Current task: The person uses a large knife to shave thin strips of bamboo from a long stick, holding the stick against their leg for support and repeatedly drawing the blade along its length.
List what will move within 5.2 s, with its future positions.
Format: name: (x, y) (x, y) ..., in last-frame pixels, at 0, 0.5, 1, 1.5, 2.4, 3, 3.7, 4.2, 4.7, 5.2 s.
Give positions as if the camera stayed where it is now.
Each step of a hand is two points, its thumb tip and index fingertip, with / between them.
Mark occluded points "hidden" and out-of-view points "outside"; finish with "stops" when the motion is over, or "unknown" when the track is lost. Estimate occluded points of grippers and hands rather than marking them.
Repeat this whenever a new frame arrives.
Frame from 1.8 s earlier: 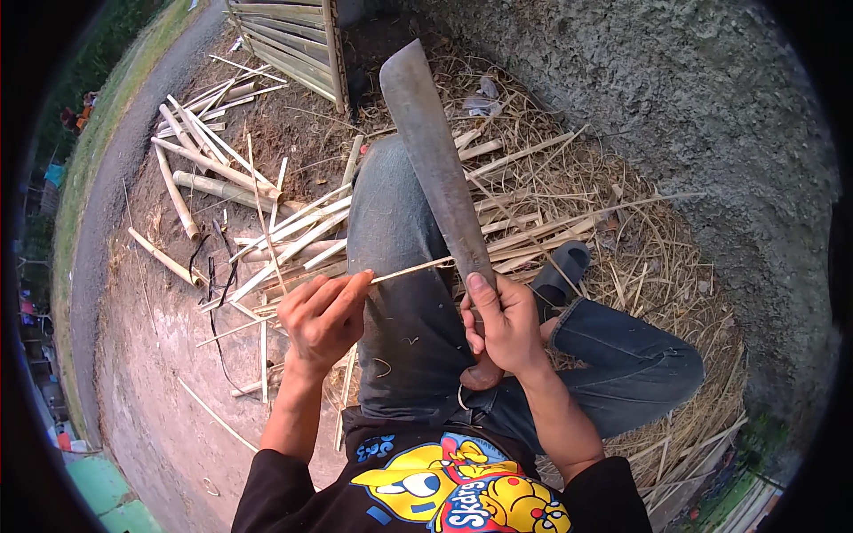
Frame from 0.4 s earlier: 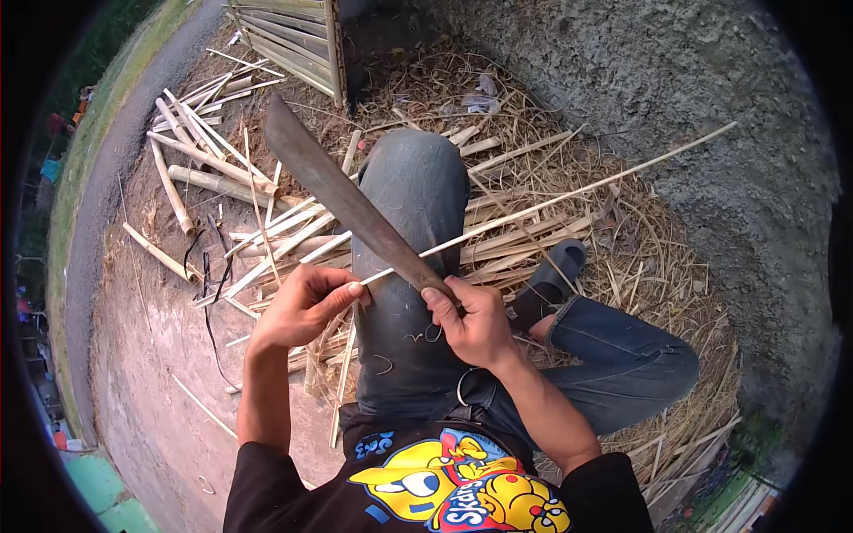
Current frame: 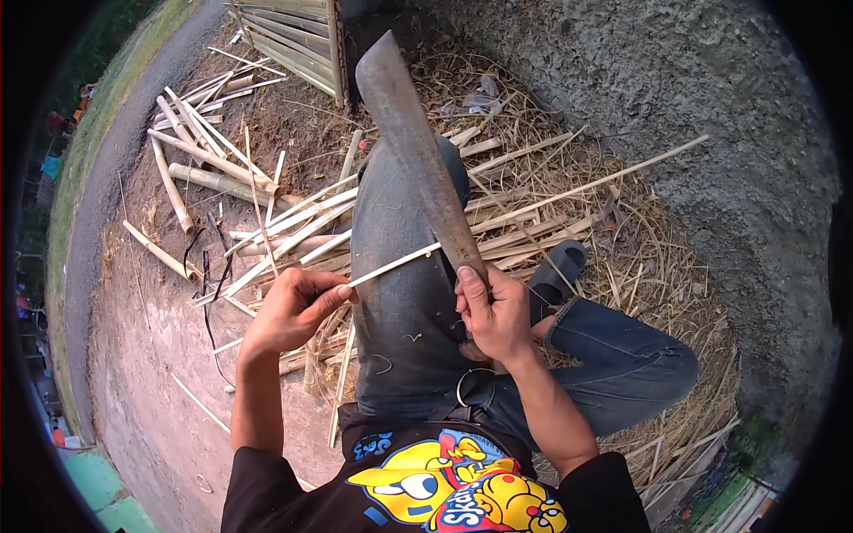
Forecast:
large machete with wooden handle: (439, 203) (515, 188) (572, 192) (527, 199) (498, 206) (455, 207) (454, 197) (538, 177) (590, 210) (575, 212)
long thin bamboo strip: (520, 212) (502, 219) (506, 216) (518, 215) (543, 229) (531, 201) (548, 153) (149, 203) (376, 285) (347, 293)
left hand: (352, 288)/(349, 298) (344, 293)/(345, 309) (331, 293)/(331, 311) (342, 290)/(339, 306) (369, 285)/(366, 304) (365, 286)/(366, 313) (395, 265)/(414, 260) (65, 283)/(63, 252) (401, 271)/(409, 251) (403, 272)/(415, 253)
right hand: (468, 266)/(464, 282) (517, 247)/(503, 274) (561, 234)/(540, 263) (534, 250)/(515, 283) (511, 266)/(498, 296) (475, 261)/(468, 293) (472, 252)/(461, 285) (488, 273)/(493, 275) (542, 217)/(552, 223) (527, 219)/(542, 220)

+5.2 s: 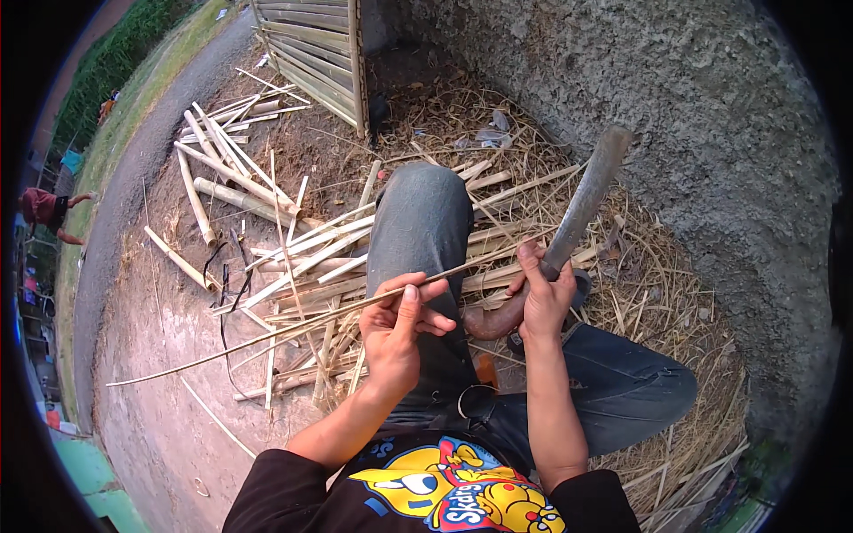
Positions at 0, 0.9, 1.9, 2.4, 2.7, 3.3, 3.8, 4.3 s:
large machete with wooden handle: (568, 237) (613, 201) (460, 225) (490, 189) (535, 146) (587, 138) (634, 201) (652, 178)
long thin bamboo strip: (360, 305) (476, 231) (473, 218) (465, 221) (468, 221) (446, 221) (407, 161) (450, 182)
left hand: (409, 287)/(421, 272) (355, 355)/(368, 362) (381, 341)/(406, 353) (348, 349)/(353, 375) (325, 351)/(326, 375) (293, 345)/(292, 367) (313, 307)/(319, 331) (337, 306)/(344, 327)
right hand: (523, 244)/(537, 245) (589, 237)/(577, 237) (498, 288)/(503, 253) (516, 245)/(512, 213) (559, 203)/(556, 176) (598, 182)/(604, 161) (628, 209)/(630, 202) (630, 194)/(628, 174)

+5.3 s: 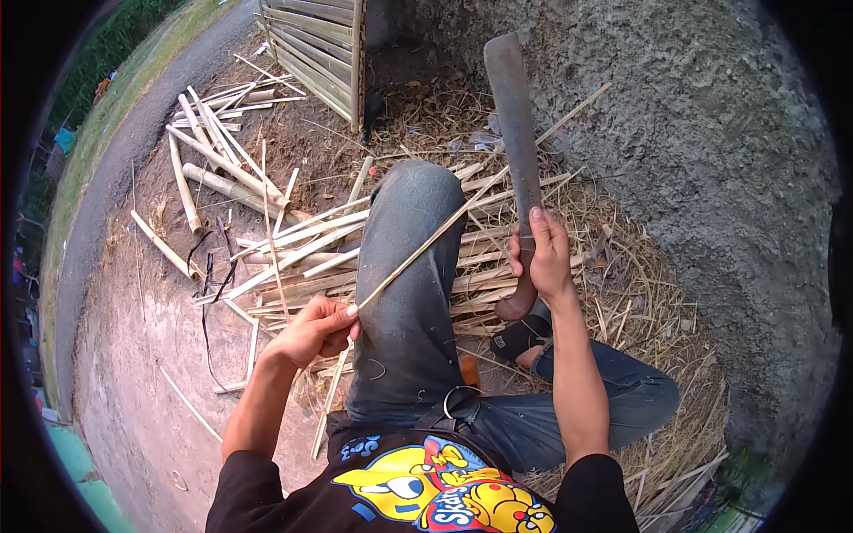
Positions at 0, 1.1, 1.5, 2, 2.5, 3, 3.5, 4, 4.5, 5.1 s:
large machete with wooden handle: (524, 180) (539, 184) (538, 190) (480, 208) (527, 191) (441, 212) (493, 181) (411, 243) (497, 196) (481, 220)
long thin bamboo strip: (473, 200) (476, 210) (487, 208) (462, 220) (487, 216) (478, 184) (464, 194) (478, 196) (472, 202) (472, 201)
left hand: (354, 302)/(352, 337) (359, 316)/(353, 349) (362, 306)/(355, 339) (368, 297)/(365, 331) (352, 308)/(350, 336) (369, 291)/(365, 326) (356, 310)/(348, 338) (358, 303)/(350, 333) (355, 312)/(346, 341) (364, 302)/(354, 332)
right hand: (533, 210)/(512, 230) (549, 213)/(531, 236) (540, 224)/(523, 247) (492, 254)/(483, 280) (537, 220)/(522, 245) (470, 260)/(465, 288) (510, 216)/(493, 237) (469, 269)/(467, 291) (524, 231)/(509, 254) (513, 261)/(501, 284)

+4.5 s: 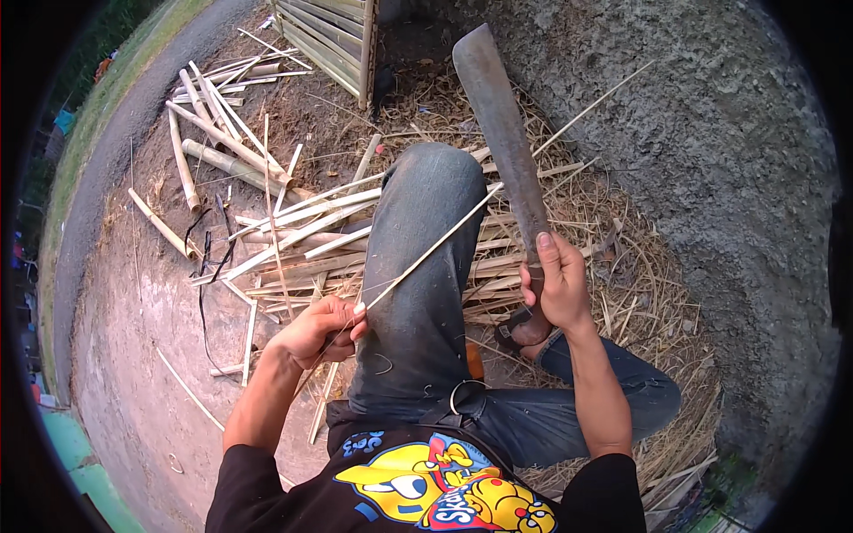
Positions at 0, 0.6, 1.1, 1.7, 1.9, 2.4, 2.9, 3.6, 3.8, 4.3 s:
large machete with wooden handle: (521, 187) (501, 210) (459, 240) (626, 70) (762, 59) (696, 56) (616, 120) (601, 135) (686, 140) (676, 143)
long thin bamboo strip: (493, 191) (494, 190) (510, 195) outside hidden outside (594, 29) (507, 73) (482, 64) (496, 106)
left hand: (362, 302)/(352, 332) (373, 292)/(362, 323) (380, 290)/(368, 321) (391, 94)/(397, 146) outside (626, 63)/(626, 82) (565, 63)/(566, 24) (512, 65)/(521, 59) (477, 60)/(475, 57) (497, 106)/(490, 104)
right hand: (547, 227)/(529, 249) (533, 256)/(518, 279) (512, 286)/(503, 311) (658, 156)/(623, 177) (719, 109)/(713, 119) (636, 104)/(649, 89) (624, 184)/(636, 177) (631, 198)/(643, 183) (664, 183)/(674, 178) (667, 188)/(676, 186)

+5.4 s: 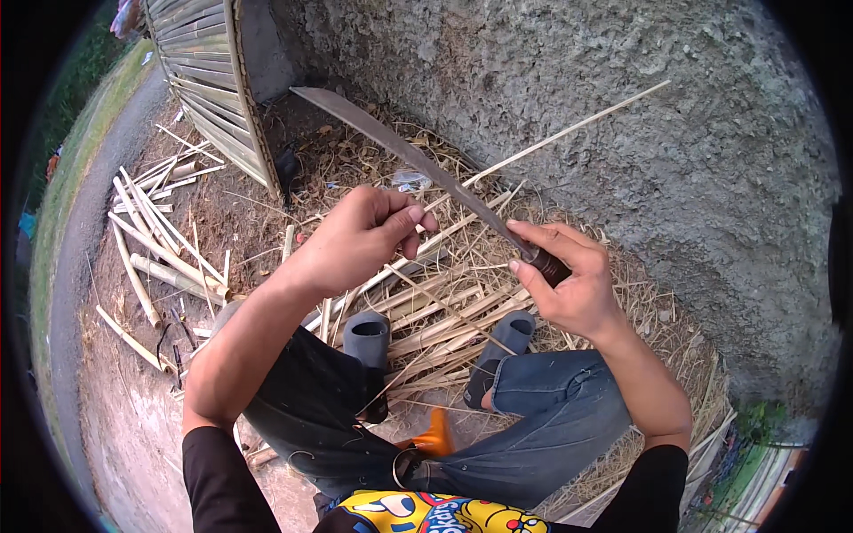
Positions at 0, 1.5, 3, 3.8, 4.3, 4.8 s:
large machete with wooden handle: (456, 191) (455, 151) (709, 128) (750, 226) (733, 219) (678, 191)
long thin bamboo strip: (433, 205) (510, 158) (496, 178) (540, 238) (549, 218) (450, 185)
left hand: (422, 211)/(428, 229) (421, 218)/(418, 251) (366, 229)/(348, 262) (387, 254)/(377, 265) (372, 215)/(364, 232) (408, 208)/(411, 198)
right hand: (524, 263)/(519, 219) (508, 245)/(513, 192) (694, 174)/(704, 157) (720, 215)/(710, 198) (691, 224)/(693, 201) (666, 210)/(633, 187)

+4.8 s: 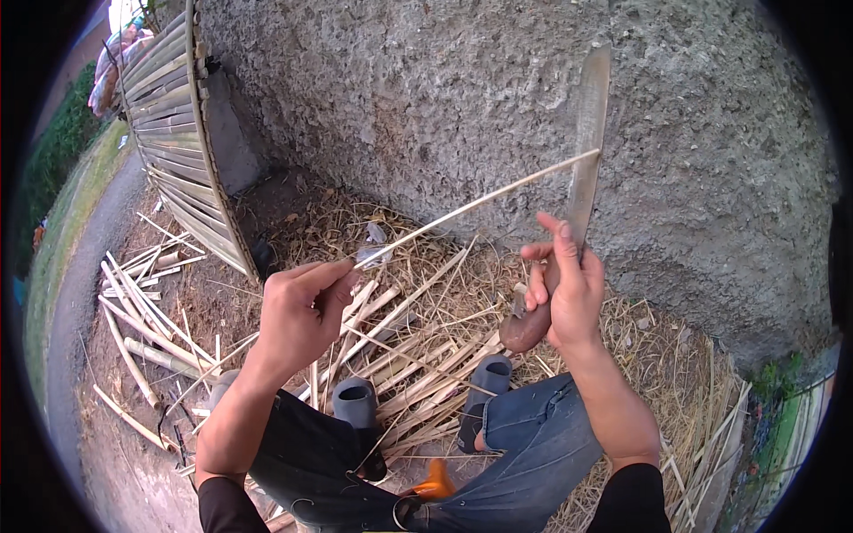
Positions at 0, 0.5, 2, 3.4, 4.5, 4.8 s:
large machete with wooden handle: (578, 207) (369, 247) (587, 197) (513, 153) (606, 204) (643, 210)
long thin bamboo strip: (380, 253) (356, 263) (326, 251) (351, 275) (413, 306) (330, 244)
left hand: (351, 276)/(353, 268) (351, 271)/(352, 261) (300, 272)/(298, 269) (339, 291)/(339, 310) (353, 331)/(354, 337) (303, 273)/(305, 279)
right hand: (566, 227)/(540, 217) (431, 315)/(424, 265) (586, 221)/(590, 200) (532, 223)/(539, 188) (585, 215)/(590, 185) (647, 213)/(628, 196)

